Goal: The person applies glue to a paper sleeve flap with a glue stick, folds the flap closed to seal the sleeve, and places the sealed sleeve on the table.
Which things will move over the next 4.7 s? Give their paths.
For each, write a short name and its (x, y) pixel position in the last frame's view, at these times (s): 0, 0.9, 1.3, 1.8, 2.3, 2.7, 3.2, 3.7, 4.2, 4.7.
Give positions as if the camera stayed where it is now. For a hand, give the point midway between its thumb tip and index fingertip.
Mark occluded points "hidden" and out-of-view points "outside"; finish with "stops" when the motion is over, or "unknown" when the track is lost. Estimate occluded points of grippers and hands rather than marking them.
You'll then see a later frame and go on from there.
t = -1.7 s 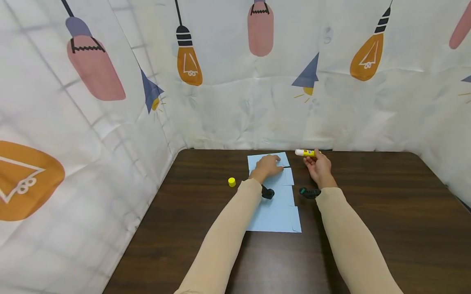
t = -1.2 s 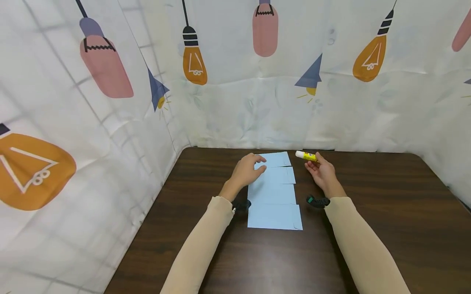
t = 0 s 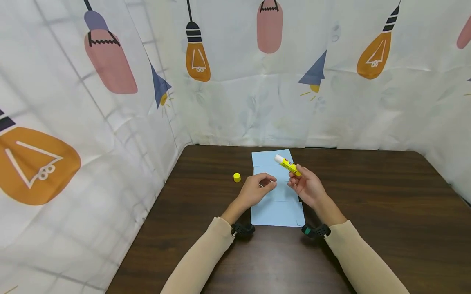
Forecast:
yellow glue stick: (288, 166) (276, 172) (273, 171) (271, 170) (269, 170) stops
left hand: (270, 183) (267, 173) (264, 172) (262, 171) (260, 170) stops
right hand: (290, 166) (277, 172) (276, 173) (274, 175) stops

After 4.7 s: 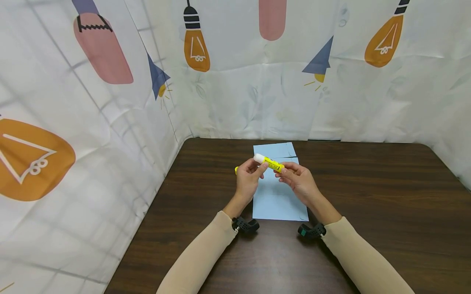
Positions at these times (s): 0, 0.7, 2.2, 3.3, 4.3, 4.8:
yellow glue stick: (269, 163) (270, 164) (270, 163) (269, 163) (275, 161) (282, 157)
left hand: (261, 163) (262, 164) (261, 164) (260, 163) (258, 162) (233, 159)
right hand: (273, 167) (274, 169) (274, 169) (274, 167) (278, 166) (285, 162)

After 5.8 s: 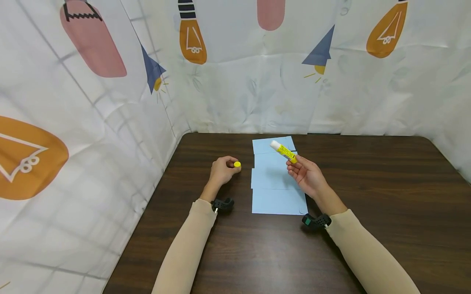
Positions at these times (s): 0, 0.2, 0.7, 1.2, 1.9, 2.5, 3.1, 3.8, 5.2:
yellow glue stick: (284, 152) (284, 152) (283, 153) (278, 155) (274, 158) (274, 160) (273, 161) (275, 162) (277, 164)
yellow glue stick cap: (237, 165) (237, 165) (243, 154) (251, 150) (258, 153) (260, 155) (260, 157) (261, 159) (267, 158)
left hand: (232, 165) (231, 165) (235, 155) (244, 150) (250, 154) (253, 157) (254, 159) (256, 161) (262, 159)
right hand: (288, 156) (288, 156) (287, 156) (283, 159) (279, 161) (278, 162) (278, 162) (278, 163) (275, 171)

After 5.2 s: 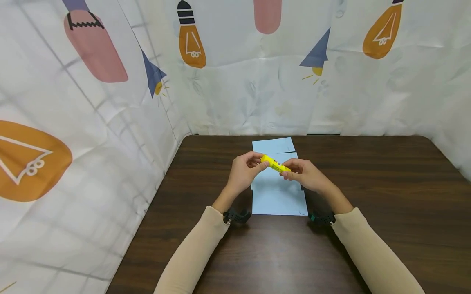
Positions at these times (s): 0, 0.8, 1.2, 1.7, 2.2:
yellow glue stick: (276, 165) (293, 162) (311, 159) (325, 158) (337, 162)
yellow glue stick cap: (266, 159) (286, 154) (308, 148) (321, 150) (341, 154)
left hand: (261, 160) (267, 165) (252, 163) (244, 164) (244, 166)
right hand: (275, 172) (292, 172) (308, 167) (322, 166) (329, 169)

